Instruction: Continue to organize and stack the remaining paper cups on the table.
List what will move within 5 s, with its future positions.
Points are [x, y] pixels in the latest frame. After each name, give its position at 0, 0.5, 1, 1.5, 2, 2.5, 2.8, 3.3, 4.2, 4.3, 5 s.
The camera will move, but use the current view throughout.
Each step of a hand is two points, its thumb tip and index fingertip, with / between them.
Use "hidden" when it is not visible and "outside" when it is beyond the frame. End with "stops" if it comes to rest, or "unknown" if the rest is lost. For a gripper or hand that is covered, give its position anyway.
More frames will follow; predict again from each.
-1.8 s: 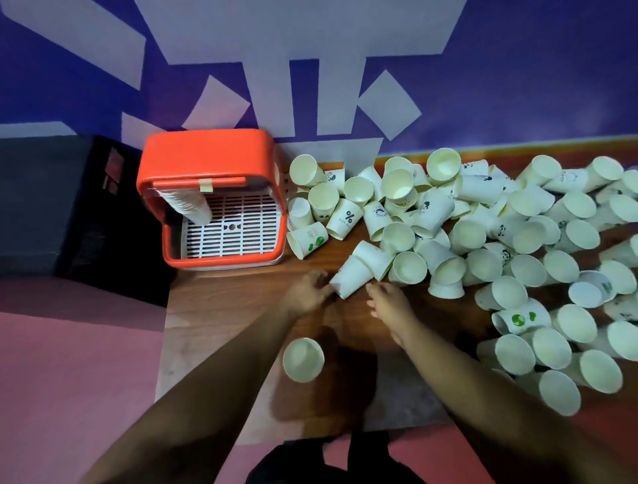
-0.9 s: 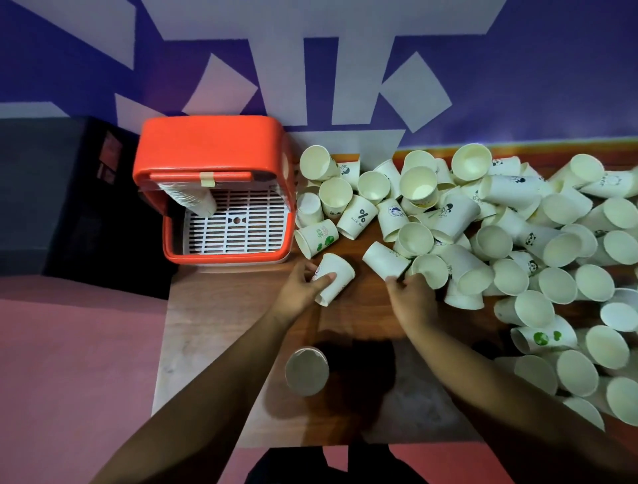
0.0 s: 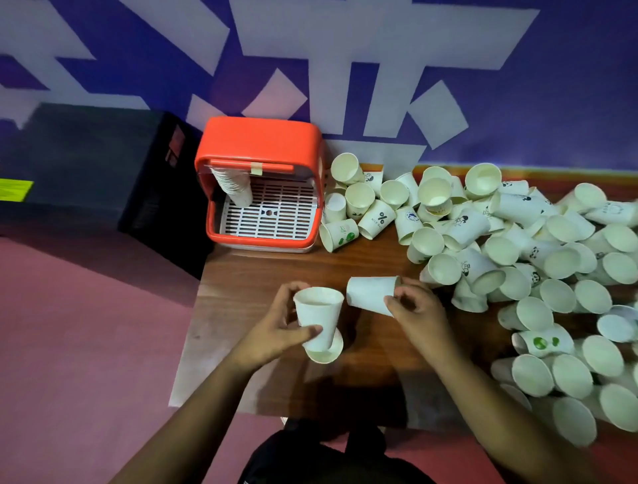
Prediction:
plain white paper cup: [318, 316] [325, 334] [324, 343] [314, 342] hidden hidden hidden hidden hidden hidden hidden
plain white paper cup: [373, 294] [373, 313] [368, 316] [343, 339] [325, 343] [324, 345] [324, 345] hidden hidden hidden hidden
white paper cup with small print: [442, 270] [442, 270] [442, 270] [442, 270] [442, 270] [442, 270] [442, 270] [449, 270] [435, 267] [421, 265] [326, 338]
white paper cup with dark print: [480, 271] [480, 271] [480, 271] [480, 271] [480, 271] [480, 271] [480, 271] [488, 275] [481, 280] [479, 273] [382, 302]
left hand: [320, 331]/[312, 294] [326, 354]/[325, 309] [334, 362]/[330, 319] [305, 345]/[306, 312] [312, 352]/[319, 323] [320, 333]/[325, 313] [382, 302]/[384, 287] [456, 292]/[431, 252] [441, 284]/[426, 250] [430, 285]/[408, 246] [329, 355]/[325, 316]
right hand: [385, 301]/[389, 305] [382, 314]/[394, 296] [372, 322]/[391, 292] [335, 360]/[346, 305] [315, 371]/[327, 319] [338, 357]/[356, 316] [466, 341]/[482, 325] [477, 302]/[506, 290] [502, 282]/[505, 286] [505, 271]/[506, 279] [406, 295]/[402, 296]

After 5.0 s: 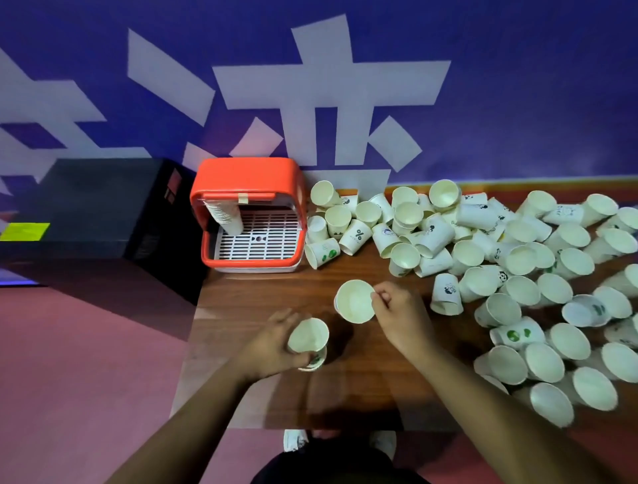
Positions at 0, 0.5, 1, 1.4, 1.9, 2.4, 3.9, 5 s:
white paper cup with small print: [309, 339] [298, 354] hidden hidden hidden hidden hidden hidden
white paper cup with dark print: [355, 301] [316, 336] [304, 346] [308, 357] [311, 358] hidden hidden hidden
white paper cup: [404, 258] [404, 258] [404, 258] [404, 258] [404, 258] [406, 255] [308, 356] [306, 332]
white paper cup with black drawing: [446, 294] [446, 294] [446, 294] [446, 294] [446, 294] [450, 291] [351, 311] [323, 313]
left hand: [312, 355]/[309, 321] [301, 354]/[304, 302] [295, 361]/[302, 322] [297, 375]/[305, 337] [365, 301]/[363, 290] [420, 270]/[396, 247] [310, 380]/[310, 336] [307, 355]/[312, 307]
right hand: [375, 293]/[372, 295] [333, 324]/[330, 329] [312, 357]/[319, 328] [312, 359]/[320, 330] [443, 319]/[454, 311] [445, 300]/[468, 303] [354, 316]/[375, 295] [316, 325]/[330, 284]

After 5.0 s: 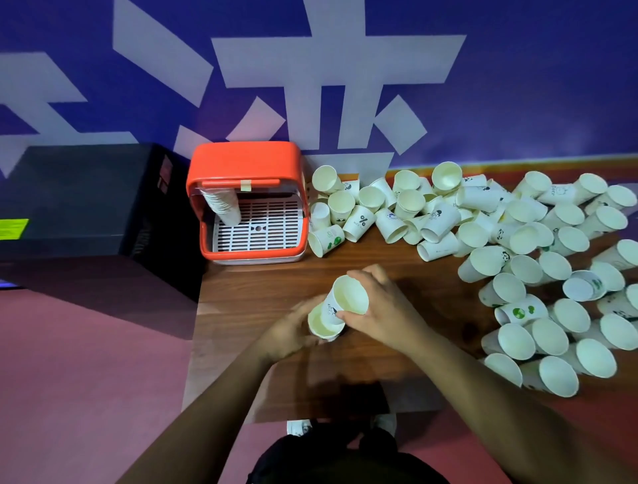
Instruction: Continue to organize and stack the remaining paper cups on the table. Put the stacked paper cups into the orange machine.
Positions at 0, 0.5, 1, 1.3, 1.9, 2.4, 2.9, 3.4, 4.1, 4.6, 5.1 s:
white paper cup with percent logo (stack base): [325, 331] [334, 330] [314, 298] [287, 289] [274, 287] [278, 286] [297, 280] [294, 278] [268, 268] [263, 275] [272, 283]
white paper cup with black drawing: [344, 301] [340, 315] hidden hidden hidden hidden hidden hidden hidden hidden hidden
white paper cup with green logo: [326, 239] [326, 239] [326, 239] [324, 240] [322, 259] [332, 233] [310, 257] hidden hidden hidden hidden
white paper cup with faint print: [320, 216] [320, 216] [320, 216] [320, 216] [320, 216] [320, 216] [320, 216] [320, 216] [325, 277] [327, 273] [312, 249]
left hand: [325, 345]/[326, 296] [337, 348]/[335, 303] [315, 295]/[310, 281] [287, 286]/[284, 274] [277, 284]/[276, 275] [285, 296]/[285, 272] [305, 285]/[301, 260] [298, 280]/[290, 269] [273, 271]/[269, 262] [270, 279]/[268, 265] [277, 298]/[280, 266]
right hand: [338, 315]/[348, 272] [334, 337]/[338, 293] [342, 254]/[351, 248] [343, 252]/[335, 227] [331, 270]/[328, 246] [321, 241]/[340, 210] [319, 245]/[315, 241] [325, 227]/[328, 211] [315, 247]/[332, 239] [324, 260]/[332, 264] [314, 248]/[308, 216]

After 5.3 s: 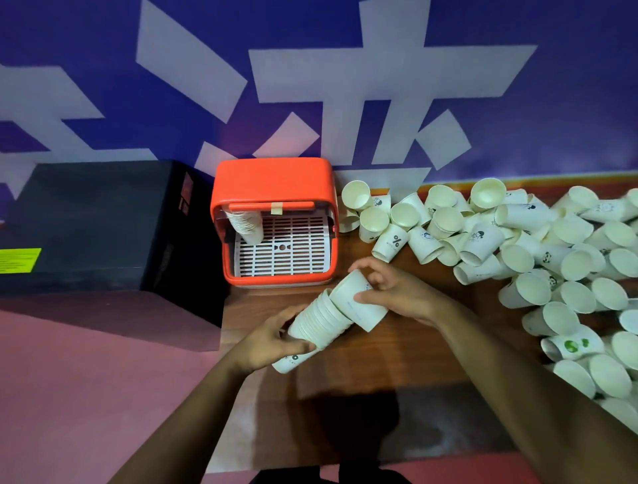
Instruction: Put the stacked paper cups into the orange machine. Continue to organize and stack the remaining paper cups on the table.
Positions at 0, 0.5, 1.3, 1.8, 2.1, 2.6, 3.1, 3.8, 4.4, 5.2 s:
white paper cup with percent logo (stack base): [309, 335] [307, 320] [284, 250] [284, 244] [279, 239] [282, 229] [280, 229] [283, 224] stops
white paper cup with faint print: [358, 300] [323, 274] hidden hidden hidden hidden hidden hidden hidden hidden
white paper cup with dark logo (stack base): [374, 224] [374, 224] [374, 224] [374, 224] [374, 224] [374, 224] [374, 224] [374, 224] [374, 224] [366, 272]
white paper cup with percent logo: [390, 242] [390, 242] [390, 242] [390, 242] [390, 242] [390, 242] [390, 242] [390, 242] [386, 245] [394, 277]
left hand: [311, 347]/[314, 306] [309, 331]/[306, 293] [285, 269]/[279, 235] [277, 262]/[274, 240] [275, 245]/[272, 233] [275, 238]/[270, 229] [273, 243]/[267, 230] [294, 260]/[297, 257] [365, 251]/[364, 227] [376, 284]/[363, 278]
right hand: [354, 295]/[348, 271] [340, 273]/[338, 292] [289, 266]/[297, 229] [285, 260]/[294, 244] [287, 245]/[288, 234] [289, 238]/[291, 226] [288, 229]/[293, 229] [339, 247]/[340, 237] [389, 247]/[388, 248] [395, 263]/[399, 259]

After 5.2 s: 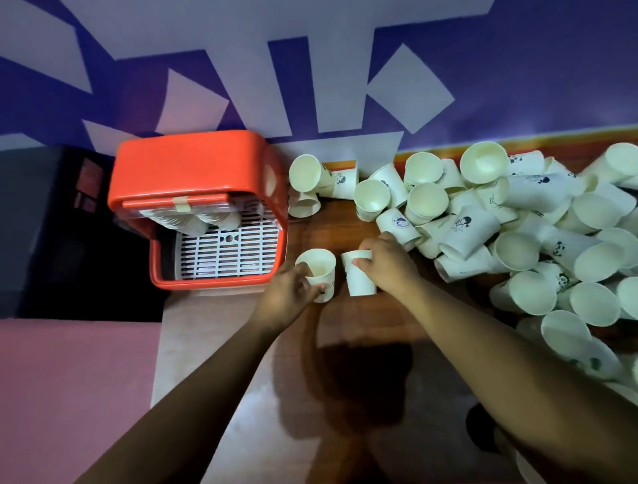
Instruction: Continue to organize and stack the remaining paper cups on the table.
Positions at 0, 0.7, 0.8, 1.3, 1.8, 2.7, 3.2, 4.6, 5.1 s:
white paper cup with dark logo (stack base): [316, 273] [359, 348] [362, 365] [410, 441] [455, 421] [505, 442] [488, 434] stops
white paper cup with percent logo: [359, 272] [383, 322] [381, 341] [426, 404] hidden hidden hidden hidden hidden
white paper cup: hidden hidden [549, 459] [549, 459] [539, 457] [495, 408] [490, 419] hidden hidden
white paper cup with green logo: hidden [624, 469] [624, 469] [624, 469] [624, 469] [624, 469] [626, 470] [634, 445] [614, 473]
white paper cup: hidden [565, 412] [565, 412] [565, 412] [565, 412] [565, 412] [565, 412] [530, 438] [496, 425]
left hand: [325, 289]/[311, 281] [369, 368]/[365, 315] [375, 381]/[373, 327] [420, 456]/[419, 403] [466, 450]/[452, 401] [510, 467]/[494, 386] [489, 426]/[477, 385] outside/[515, 395] [509, 471]/[495, 386]
right hand: [355, 260]/[361, 253] [384, 343]/[403, 293] [383, 363]/[402, 312] [437, 452]/[444, 400] outside/[535, 472] [537, 463]/[513, 443] outside/[634, 466] outside outside

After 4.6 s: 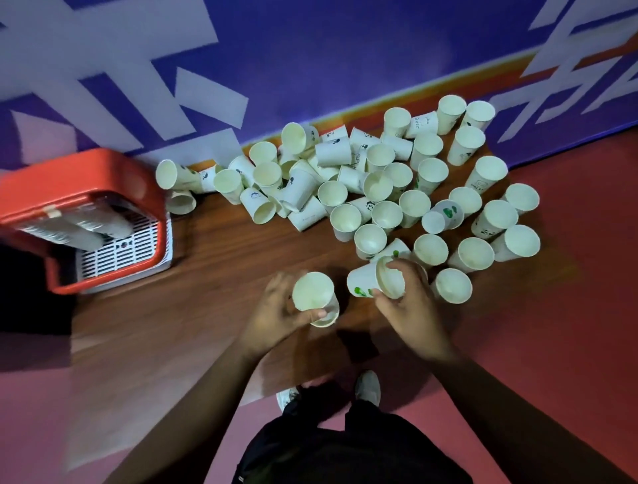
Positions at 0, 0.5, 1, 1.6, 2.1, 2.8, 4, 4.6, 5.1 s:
white paper cup with green logo: [376, 279] [357, 295] [325, 311] [326, 318] [326, 318] [326, 318] hidden hidden hidden
white paper cup: [314, 294] [324, 309] hidden hidden hidden hidden hidden hidden hidden
white paper cup with small print: [416, 272] [416, 272] [416, 272] [416, 272] [412, 278] [360, 270] [305, 327] hidden hidden
white paper cup with small print: [452, 286] [452, 286] [452, 286] [452, 286] [452, 289] [411, 266] [322, 310] [320, 327] [320, 327]
left hand: [325, 313]/[310, 275] [333, 334]/[321, 285] [316, 325]/[317, 295] [356, 293]/[354, 270] [417, 299]/[405, 267] [368, 280]/[350, 278] [307, 316]/[311, 282] [305, 305]/[308, 286] [392, 266]/[391, 251]
right hand: [374, 292]/[385, 268] [349, 309]/[373, 259] [319, 329]/[328, 281] [416, 300]/[431, 278] [454, 313]/[453, 307] [412, 285]/[415, 280] [317, 331]/[330, 281] [335, 317]/[351, 294] [429, 266]/[435, 252]

